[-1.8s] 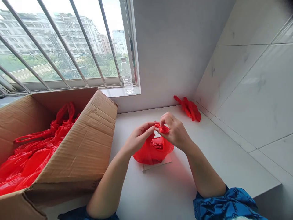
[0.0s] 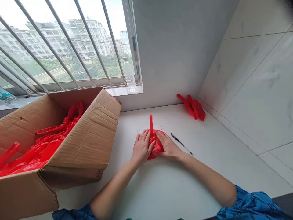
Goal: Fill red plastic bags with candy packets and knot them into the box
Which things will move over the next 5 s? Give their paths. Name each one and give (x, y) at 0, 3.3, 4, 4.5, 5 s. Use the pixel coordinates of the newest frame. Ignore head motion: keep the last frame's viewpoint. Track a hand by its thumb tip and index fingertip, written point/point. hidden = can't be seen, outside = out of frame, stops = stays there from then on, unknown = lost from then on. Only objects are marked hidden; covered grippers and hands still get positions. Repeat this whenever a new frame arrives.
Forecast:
red plastic bag: (155, 144) (61, 134) stops
red plastic bag: (191, 106) (193, 102) (150, 141) (152, 140) (156, 143)
right hand: (154, 155)/(154, 132) (185, 110)/(186, 106) (161, 144)/(167, 144) (167, 139)/(167, 142) (165, 144)/(165, 139)

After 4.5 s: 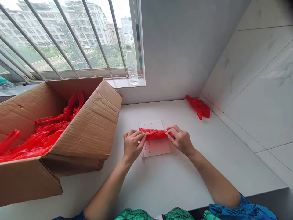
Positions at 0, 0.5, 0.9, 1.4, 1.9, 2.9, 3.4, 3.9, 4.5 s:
red plastic bag: (154, 134) (159, 137) (154, 133) (160, 140) (161, 143) (158, 143) (157, 141) (157, 139) (157, 142)
left hand: (147, 136)/(150, 136) (150, 141)/(153, 135) (133, 130)/(136, 130) (145, 145)/(150, 142) (129, 146)/(133, 152) (155, 141)/(156, 138) (148, 133)/(147, 140) (145, 132)/(144, 139) (156, 136)/(154, 135)
right hand: (167, 134)/(167, 136) (165, 138)/(165, 134) (176, 129)/(176, 131) (178, 145)/(177, 141) (169, 155)/(166, 140) (159, 137)/(157, 138) (164, 139)/(162, 135) (166, 130)/(163, 131) (162, 129)/(155, 133)

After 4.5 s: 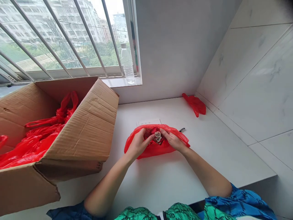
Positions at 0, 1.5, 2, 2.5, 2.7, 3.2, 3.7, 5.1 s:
red plastic bag: (156, 141) (156, 138) (156, 139) (155, 140) (157, 139) (157, 140) (158, 133) (152, 143)
left hand: (155, 134)/(153, 134) (150, 144)/(152, 139) (147, 142)/(148, 134) (149, 144)/(147, 138) (150, 152)/(153, 143) (140, 153)/(137, 151) (135, 127)/(134, 126) (152, 122)/(162, 123)
right hand: (161, 128)/(154, 132) (162, 132)/(159, 132) (162, 134)/(160, 135) (160, 141)/(158, 137) (175, 147)/(168, 141) (188, 136)/(194, 140) (180, 121)/(181, 121) (147, 128)/(140, 123)

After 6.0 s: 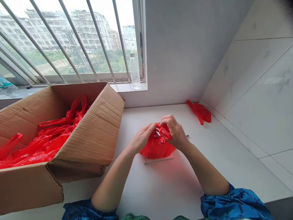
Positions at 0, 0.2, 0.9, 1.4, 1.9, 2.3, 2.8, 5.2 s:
red plastic bag: (158, 145) (157, 144) (152, 142) (154, 145) (154, 146) (154, 147) (151, 189) (70, 117)
left hand: (157, 124)/(165, 127) (151, 120)/(156, 120) (135, 116)/(133, 112) (155, 144)/(152, 130) (153, 143)/(152, 135) (153, 144)/(153, 138) (162, 167)/(152, 172) (132, 179)/(140, 178)
right hand: (160, 128)/(160, 127) (160, 129)/(165, 132) (175, 138)/(171, 139) (153, 145)/(151, 130) (154, 145)/(151, 134) (154, 146)/(151, 135) (165, 161)/(167, 162) (190, 116)/(189, 114)

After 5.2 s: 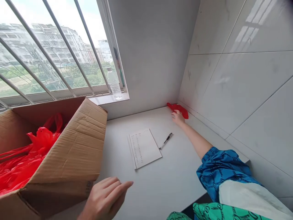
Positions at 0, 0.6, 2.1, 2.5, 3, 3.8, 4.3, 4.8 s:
red plastic bag: (179, 110) (180, 111) (147, 139) (147, 145) (148, 146) (144, 137) (143, 144) (153, 141)
left hand: (123, 188)/(131, 184) (141, 182)/(146, 183) (134, 136)/(136, 137) (140, 141)/(142, 140) (144, 141)/(145, 142) (123, 129)/(123, 128) (130, 136)/(131, 137) (142, 152)/(143, 155)
right hand: (172, 117)/(171, 116) (175, 119)/(177, 116) (161, 132)/(162, 136) (150, 142)/(152, 136) (154, 135)/(156, 138) (165, 126)/(167, 129) (155, 140)/(155, 140) (176, 119)/(176, 124)

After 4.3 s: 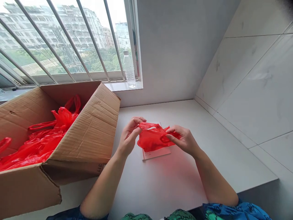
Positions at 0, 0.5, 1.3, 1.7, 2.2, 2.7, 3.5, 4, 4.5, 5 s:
red plastic bag: (154, 137) (164, 136) (159, 139) (159, 135) (157, 141) (157, 144) (156, 144) (155, 145) (158, 146) (158, 147)
left hand: (142, 127)/(143, 128) (153, 146)/(153, 149) (147, 140)/(155, 135) (151, 143)/(164, 136) (153, 145)/(148, 146) (151, 153)/(147, 140) (152, 150)/(153, 141) (151, 150)/(150, 148) (154, 132)/(151, 132) (152, 129)/(150, 131)
right hand: (167, 136)/(166, 135) (195, 115)/(194, 121) (166, 134)/(166, 137) (164, 139)/(159, 125) (166, 142)/(153, 133) (171, 152)/(166, 140) (167, 143)/(165, 141) (158, 149)/(158, 146) (155, 138)/(153, 131) (154, 137)/(153, 133)

